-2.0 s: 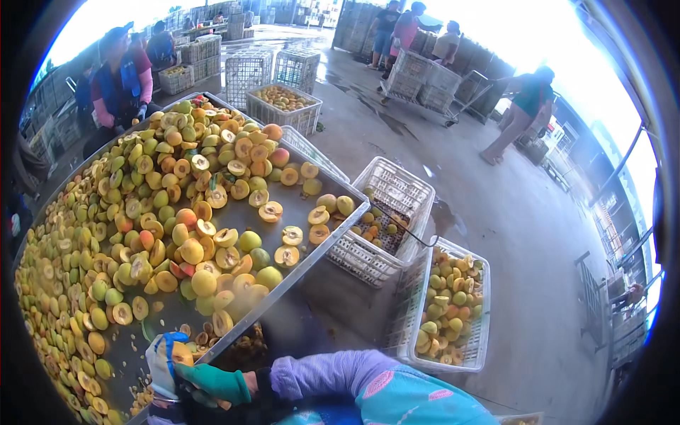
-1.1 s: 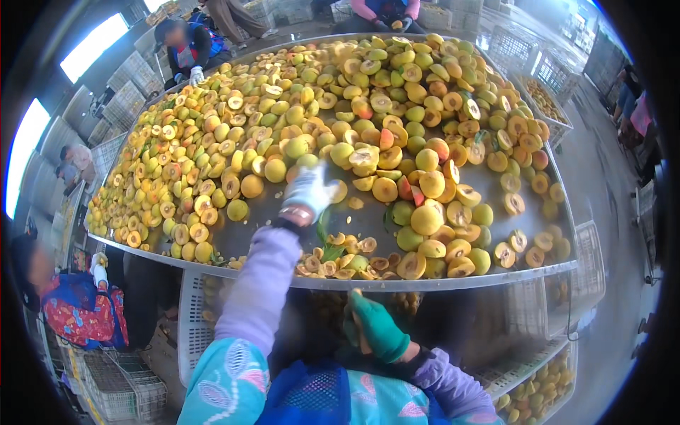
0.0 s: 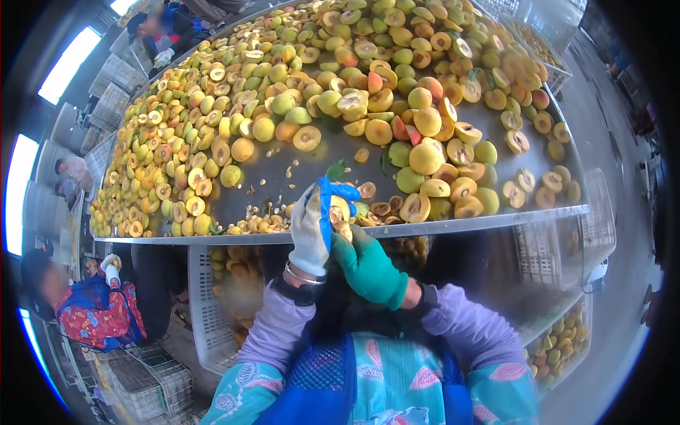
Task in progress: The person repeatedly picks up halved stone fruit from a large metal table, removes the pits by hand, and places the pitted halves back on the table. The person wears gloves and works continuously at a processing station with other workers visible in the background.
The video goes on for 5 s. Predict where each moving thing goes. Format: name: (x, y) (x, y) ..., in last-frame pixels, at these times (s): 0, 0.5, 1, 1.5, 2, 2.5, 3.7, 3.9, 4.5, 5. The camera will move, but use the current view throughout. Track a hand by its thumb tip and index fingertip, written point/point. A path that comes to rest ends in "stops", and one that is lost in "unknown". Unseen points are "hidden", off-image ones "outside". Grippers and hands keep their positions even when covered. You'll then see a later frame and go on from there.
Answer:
wooden-handled pitting knife: (345, 232) (345, 234) (350, 225) (351, 229) (358, 230) (359, 272) (344, 233) (347, 234) (353, 240) (347, 287)
yellow peach half: (338, 210) (341, 213) (340, 208) (350, 210) (358, 212) (279, 236) hidden hidden hidden hidden
yellow peach half: (306, 138) (306, 138) (306, 138) (306, 138) (306, 138) (306, 138) (334, 216) (343, 213) (357, 213) (259, 235)
left hand: (322, 184)/(347, 188) (344, 202)/(352, 193) (336, 191)/(348, 183) (345, 195)/(357, 189) (368, 187)/(368, 200) (274, 209)/(286, 215) (333, 195)/(344, 190) (336, 193)/(347, 193) (362, 193)/(361, 194) (249, 212)/(258, 213)
right hand: (333, 239)/(333, 233) (334, 239)/(330, 241) (337, 234)/(344, 237) (339, 233)/(336, 251) (351, 223)/(337, 249) (355, 244)/(354, 279) (333, 240)/(343, 237) (334, 239)/(335, 237) (345, 229)/(333, 252) (342, 272)/(342, 303)

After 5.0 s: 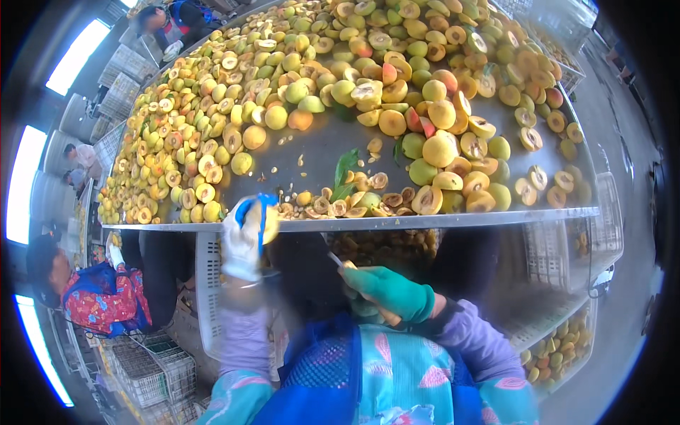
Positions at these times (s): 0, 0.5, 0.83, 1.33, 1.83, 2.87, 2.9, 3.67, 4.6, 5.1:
wooden-handled pitting knife: (356, 278) (382, 259) (398, 246) (419, 228) (377, 229) (366, 255) (365, 255) (452, 64) (414, 22) (370, 74)
yellow peach half: hidden hidden hidden hidden (335, 207) (360, 216) (362, 216) hidden hidden hidden
left hand: (259, 200)/(268, 203) (340, 189)/(320, 184) (348, 212)/(349, 190) (373, 205)/(370, 188) (307, 186)/(343, 180) (358, 184)/(374, 203) (362, 184)/(375, 204) (251, 129)/(241, 124) (336, 67)/(327, 63) (322, 111)/(318, 101)
right hand: (351, 263)/(350, 295) (354, 163)/(363, 163) (341, 181)/(343, 190) (410, 209)/(407, 222) (367, 234)/(367, 236) (352, 233)/(345, 256) (353, 234)/(345, 260) (441, 64)/(449, 73) (407, 28)/(412, 28) (361, 81)/(373, 75)

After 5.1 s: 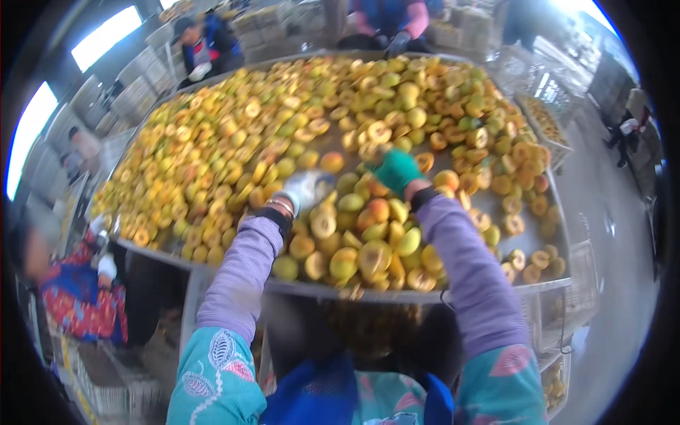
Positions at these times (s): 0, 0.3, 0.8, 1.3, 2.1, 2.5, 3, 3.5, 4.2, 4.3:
wooden-handled pitting knife: (376, 157) (388, 227) (361, 260) (351, 296) (349, 301) (351, 306) (360, 325) (350, 335) (372, 308) (344, 303)
yellow peach half: hidden hidden (334, 265) (325, 287) (343, 292) (352, 286) (356, 285) (337, 294) hidden hidden
yellow peach half: hidden hidden hidden hidden hidden hidden hidden hidden (273, 262) (292, 279)
left hand: (330, 186)/(326, 175) (288, 223)/(280, 222) (333, 264)/(338, 246) (311, 266)/(334, 260) (344, 282)/(351, 271) (360, 278)/(366, 274) (358, 259)/(377, 282) (329, 268)/(350, 277) (260, 242)/(286, 244) (272, 255)/(306, 255)
right hand: (368, 163)/(377, 158) (367, 234)/(369, 237) (347, 268)/(354, 265) (341, 308)/(357, 304) (340, 305)/(337, 301) (344, 299)/(333, 318) (364, 292)/(352, 319) (352, 311)/(344, 339) (366, 301)/(361, 312) (337, 309)/(342, 309)

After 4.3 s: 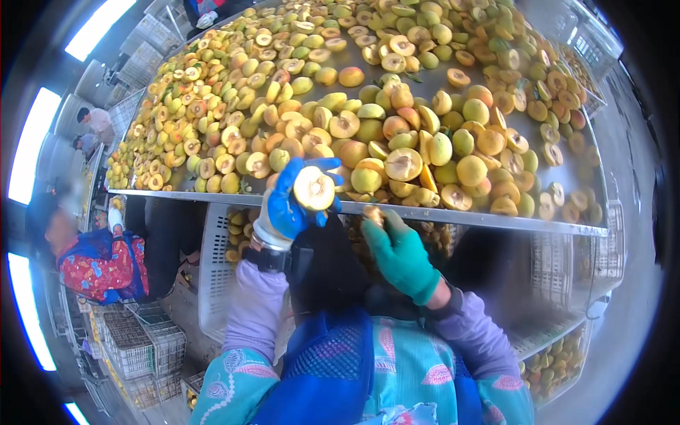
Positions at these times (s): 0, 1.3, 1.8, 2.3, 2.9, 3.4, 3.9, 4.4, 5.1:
wooden-handled pitting knife: (374, 218) (372, 225) (387, 239) (396, 241) (414, 252) (364, 226) (366, 212) (368, 211) (366, 227)
yellow peach half: (314, 188) (371, 200) (390, 186) (400, 194) (317, 198) hidden hidden hidden hidden
yellow peach half: hidden hidden hidden hidden hidden (287, 172) (344, 199) (355, 196) (368, 194)
left hand: (291, 160)/(332, 162) (362, 175)/(379, 180) (394, 176)/(405, 167) (412, 179)/(419, 177) (306, 167)/(328, 171) (269, 154)/(298, 151) (340, 176)/(358, 171) (356, 180)/(366, 169) (358, 168)/(375, 173)
right hand: (365, 225)/(371, 227) (363, 220)/(352, 238) (384, 195)/(371, 225) (397, 198)/(386, 226) (424, 222)/(410, 256) (356, 231)/(359, 238) (353, 219)/(365, 223) (356, 217)/(361, 222) (354, 215)/(346, 238)

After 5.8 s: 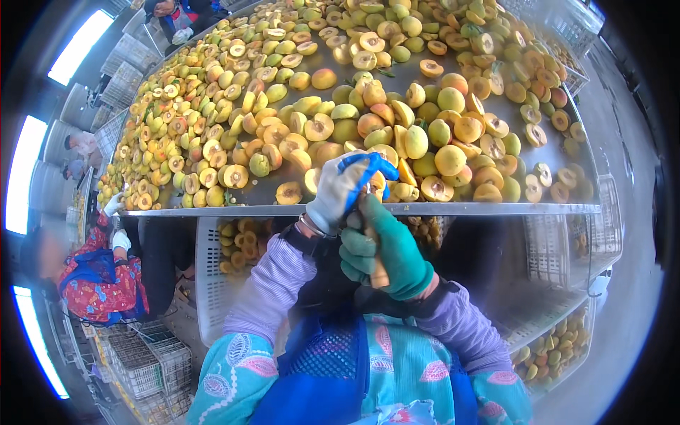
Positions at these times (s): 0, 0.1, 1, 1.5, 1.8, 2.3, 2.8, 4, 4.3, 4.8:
wooden-handled pitting knife: (372, 236) (371, 236) (364, 229) (350, 217) (355, 219) (365, 219) (377, 220) (349, 262) (342, 220) (347, 212)
yellow peach half: (289, 193) (289, 193) (291, 177) (341, 198) (350, 196) (367, 194) (369, 189) hidden hidden hidden
yellow peach half: hidden hidden hidden hidden hidden hidden hidden (250, 154) (296, 171) (337, 196)
left hand: (377, 164)/(387, 171) (380, 171)/(392, 173) (302, 183)/(298, 173) (320, 179)/(336, 175) (333, 174)/(350, 172) (364, 180)/(373, 171) (371, 196)/(380, 166) (265, 168)/(251, 152) (282, 163)/(298, 149) (341, 183)/(339, 173)
right hand: (371, 193)/(356, 224) (371, 192)/(356, 222) (354, 226)/(351, 236) (337, 225)/(349, 222) (340, 225)/(351, 226) (351, 219)/(344, 237) (367, 213)/(359, 235) (339, 249)/(338, 267) (333, 229)/(340, 223) (336, 220)/(345, 219)

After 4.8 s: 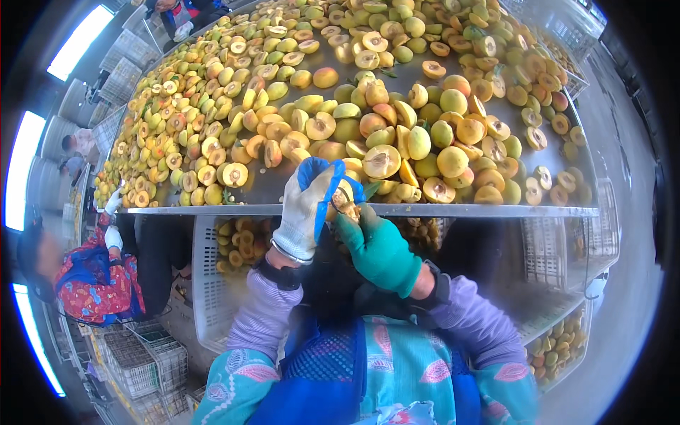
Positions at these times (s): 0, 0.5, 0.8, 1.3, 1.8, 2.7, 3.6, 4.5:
wooden-handled pitting knife: (350, 212) (357, 220) (364, 236) (383, 244) (366, 251) (431, 255) (362, 218) (364, 217)
yellow peach half: (340, 197) (357, 198) (372, 194) (377, 201) (366, 208) (369, 198) hidden hidden
yellow peach half: hidden hidden hidden (318, 180) (318, 180) (318, 180) (315, 197) (355, 203)
left hand: (344, 183)/(342, 173) (362, 174)/(369, 179) (386, 182)/(387, 185) (392, 184)/(388, 203) (354, 169)/(379, 187) (345, 159)/(390, 176) (312, 185)/(324, 174) (362, 194)/(364, 176)
right hand: (338, 221)/(347, 220) (346, 222)/(341, 226) (364, 205)/(347, 234) (383, 204)/(371, 236) (365, 222)/(354, 253) (446, 231)/(435, 269) (345, 227)/(356, 224) (355, 223)/(363, 226)

